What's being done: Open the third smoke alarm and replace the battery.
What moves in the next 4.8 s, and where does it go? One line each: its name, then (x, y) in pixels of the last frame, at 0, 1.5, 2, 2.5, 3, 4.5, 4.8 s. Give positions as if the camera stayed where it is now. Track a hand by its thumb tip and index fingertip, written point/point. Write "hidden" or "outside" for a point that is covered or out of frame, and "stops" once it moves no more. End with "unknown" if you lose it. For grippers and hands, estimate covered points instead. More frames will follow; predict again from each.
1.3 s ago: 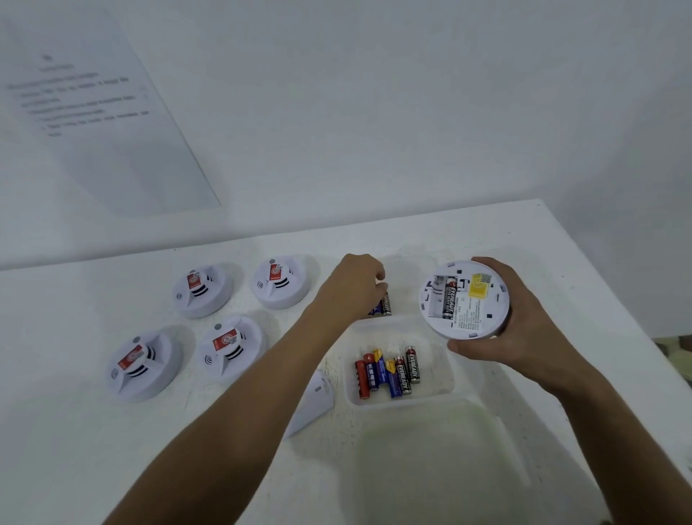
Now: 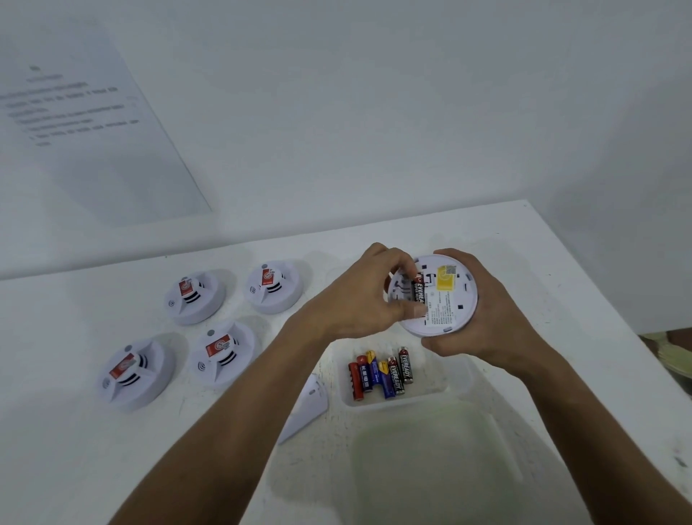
white round smoke alarm: (435, 294) (485, 304) (496, 339) (489, 342) (456, 343) (473, 340) (461, 340)
black AA battery: (418, 290) (384, 302) stops
black AA battery: (405, 365) (405, 365) (411, 363) (410, 316) (437, 341) (459, 337) (447, 339)
black AA battery: (396, 375) (396, 375) (396, 375) (396, 375) (396, 375) (395, 369) (374, 315)
left hand: (425, 305)/(417, 274) (395, 294)/(386, 287) (422, 364)/(406, 349) (419, 321)/(417, 307) (443, 331)/(437, 305) (410, 379)/(396, 351) (402, 317)/(390, 310)
right hand: (422, 340)/(428, 261) (470, 351)/(481, 276) (483, 391)/(491, 306) (477, 394)/(483, 305) (444, 397)/(448, 301) (464, 391)/(470, 304) (452, 395)/(458, 304)

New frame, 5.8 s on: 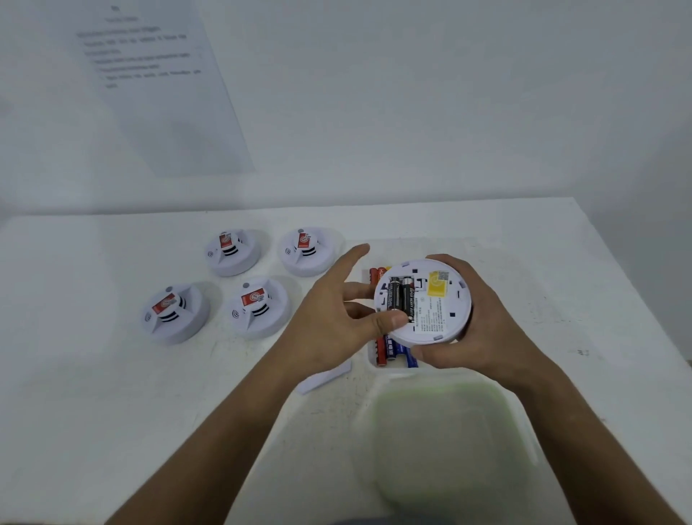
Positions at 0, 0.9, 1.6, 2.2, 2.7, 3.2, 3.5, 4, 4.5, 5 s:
white round smoke alarm: (423, 302) (398, 321) (299, 329) (154, 330) (106, 341) (97, 335) (114, 327) (96, 336) (93, 337) (104, 331)
white plastic cover plate: (324, 376) (312, 365) (200, 338) (51, 340) (3, 348) outside hidden hidden hidden hidden
black AA battery: (408, 299) (383, 320) (280, 348) hidden hidden hidden hidden hidden hidden hidden
black AA battery: (394, 298) (370, 320) (271, 351) hidden hidden hidden hidden hidden hidden hidden
left hand: (404, 315)/(371, 241) (326, 390)/(303, 340) (224, 375)/(212, 322) (125, 373)/(139, 297) (67, 381)/(106, 315) (48, 350)/(73, 276) (66, 384)/(90, 292) (62, 388)/(89, 298) (64, 389)/(87, 301) (82, 382)/(101, 295)
right hand: (412, 351)/(420, 268) (389, 375)/(388, 283) (292, 387)/(287, 292) (154, 384)/(139, 294) (96, 395)/(110, 300) (110, 383)/(110, 285) (104, 380)/(117, 289) (105, 381)/(116, 294) (100, 382)/(110, 295) (116, 376)/(105, 294)

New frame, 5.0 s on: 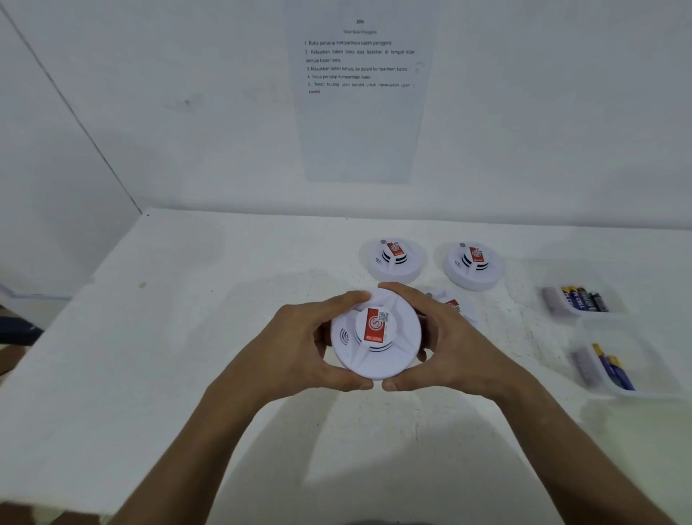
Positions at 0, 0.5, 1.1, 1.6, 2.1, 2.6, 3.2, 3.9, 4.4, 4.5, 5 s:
white round smoke alarm: (376, 332) (378, 327) (380, 325) (378, 326) (378, 324) (377, 322) (368, 314) (315, 251) (312, 260) (306, 262) (306, 262)
left hand: (370, 384)/(370, 296) (374, 376)/(367, 278) (377, 371)/(381, 290) (374, 368)/(376, 290) (374, 367)/(375, 287) (373, 363)/(373, 284) (362, 356)/(363, 276) (318, 282)/(311, 240) (321, 282)/(306, 263) (320, 274)/(306, 253) (390, 272)/(385, 225)
right hand: (383, 379)/(374, 295) (384, 373)/(377, 287) (385, 372)/(381, 287) (383, 372)/(379, 286) (384, 371)/(379, 285) (382, 368)/(377, 284) (370, 358)/(371, 277) (323, 280)/(323, 232) (319, 286)/(328, 246) (322, 276)/(334, 234) (392, 275)/(416, 240)

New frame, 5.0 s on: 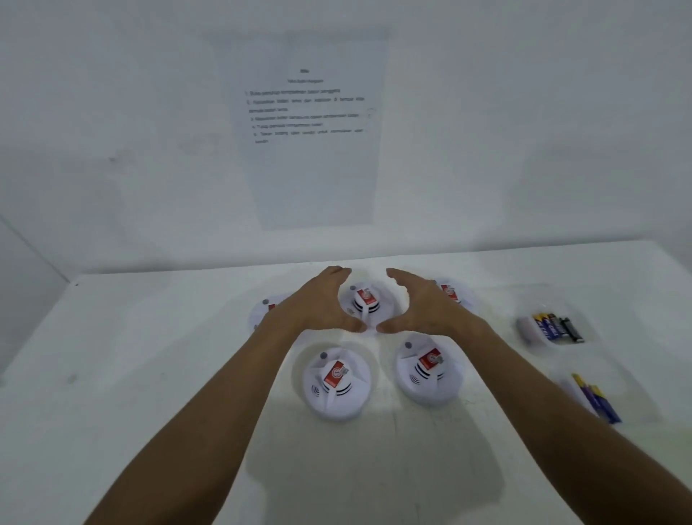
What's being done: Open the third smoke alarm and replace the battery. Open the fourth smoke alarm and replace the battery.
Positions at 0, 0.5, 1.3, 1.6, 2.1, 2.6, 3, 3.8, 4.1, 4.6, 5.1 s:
white round smoke alarm: (365, 303) (371, 303) (540, 330) (562, 348) (597, 348) (638, 375) (624, 378) outside outside outside outside
white plastic cover plate: hidden hidden (547, 330) (575, 349) (554, 356) (518, 439) (576, 438) stops
black AA battery: hidden hidden hidden hidden (544, 354) (582, 371) (572, 374) (660, 334) (657, 346) (582, 288) (566, 328)
red and black AA battery: hidden hidden hidden hidden (578, 347) (621, 376) (607, 378) (691, 345) outside outside outside
left hand: (366, 327)/(354, 272) (356, 321)/(337, 286) (528, 369)/(522, 303) (560, 385)/(543, 320) (554, 397)/(522, 346) (537, 473)/(492, 441) (631, 405)/(616, 378) outside/(684, 348) outside/(681, 343) (608, 288)/(597, 281) (577, 307)/(567, 315)
right hand: (369, 331)/(388, 284) (372, 342)/(375, 273) (551, 386)/(532, 290) (562, 408)/(558, 309) (609, 408)/(579, 312) (658, 446)/(615, 340) (636, 435)/(603, 341) outside/(689, 316) outside/(687, 320) outside outside

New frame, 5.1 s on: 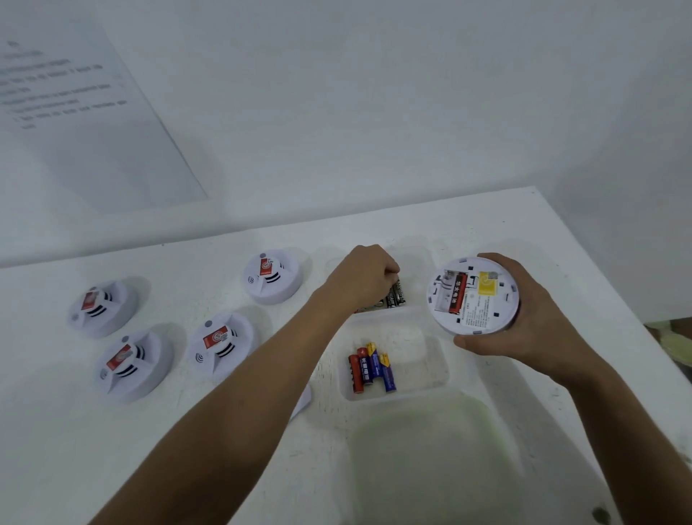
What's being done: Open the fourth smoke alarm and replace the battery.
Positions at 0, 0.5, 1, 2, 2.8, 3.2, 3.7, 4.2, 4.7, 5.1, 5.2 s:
white round smoke alarm: (472, 296) (455, 293) (442, 297) (475, 291) (478, 319) (483, 331) (451, 332) (436, 329) (425, 330) (450, 324) (445, 327)
black AA battery: (397, 291) hidden hidden (414, 287) stops
red and black AA battery: (457, 293) (438, 291) (426, 293) (393, 283) stops
blue and yellow AA battery: (387, 373) (387, 373) (387, 373) (387, 373) (387, 373) (392, 369) (417, 303) (417, 327) (409, 329) (435, 321) (430, 325)
left hand: (387, 271)/(386, 279) (418, 280)/(428, 261) (425, 311)/(427, 273) (404, 278)/(388, 268) (394, 374)/(379, 337) (404, 364)/(385, 348) (426, 297)/(415, 283) (436, 379)/(421, 292) (415, 386)/(409, 304) (375, 351)/(364, 326) (377, 348)/(365, 320)
right hand: (464, 348)/(465, 263) (445, 346)/(445, 255) (430, 347)/(431, 258) (460, 342)/(472, 261) (464, 377)/(473, 283) (469, 390)/(476, 293) (439, 389)/(440, 285) (424, 386)/(421, 284) (417, 383)/(412, 288) (443, 380)/(440, 286) (440, 384)/(435, 291)

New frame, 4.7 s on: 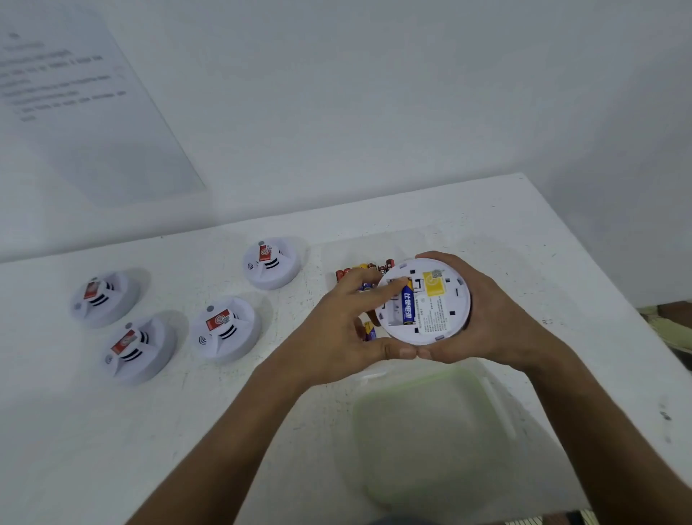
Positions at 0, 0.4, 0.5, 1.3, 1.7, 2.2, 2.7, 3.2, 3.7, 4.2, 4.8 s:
white round smoke alarm: (423, 301) (446, 295) (442, 299) (440, 303) (434, 306) (397, 304) (369, 312) (354, 324) (327, 341) (258, 344) (158, 362)
white plastic cover plate: (280, 368) (280, 368) (280, 368) (280, 368) (280, 368) (280, 368) (280, 368) (280, 368) (225, 420) outside outside
blue and yellow AA battery: (408, 301) (432, 293) (427, 297) (427, 301) (420, 306) (381, 304) (352, 314) (334, 329) (306, 349) (233, 370) hidden
blue and yellow AA battery: (372, 336) (372, 336) (372, 336) (369, 333) (353, 292) (368, 301) (337, 315) (323, 331) (294, 352) (222, 376) hidden
left hand: (414, 351)/(407, 279) (375, 327)/(364, 304) (377, 325)/(365, 299) (388, 352)/(371, 322) (374, 299)/(357, 294) (372, 322)/(366, 313) (350, 335)/(321, 272) (287, 371)/(263, 334) (287, 414)/(261, 384) (189, 405)/(163, 356) (131, 413)/(130, 339)
right hand: (416, 350)/(410, 264) (441, 347)/(436, 260) (437, 352)/(432, 265) (436, 354)/(430, 269) (429, 358)/(423, 272) (387, 356)/(387, 271) (367, 368)/(356, 276) (358, 383)/(337, 290) (337, 405)/(309, 305) (265, 406)/(236, 308) (158, 425)/(142, 325)

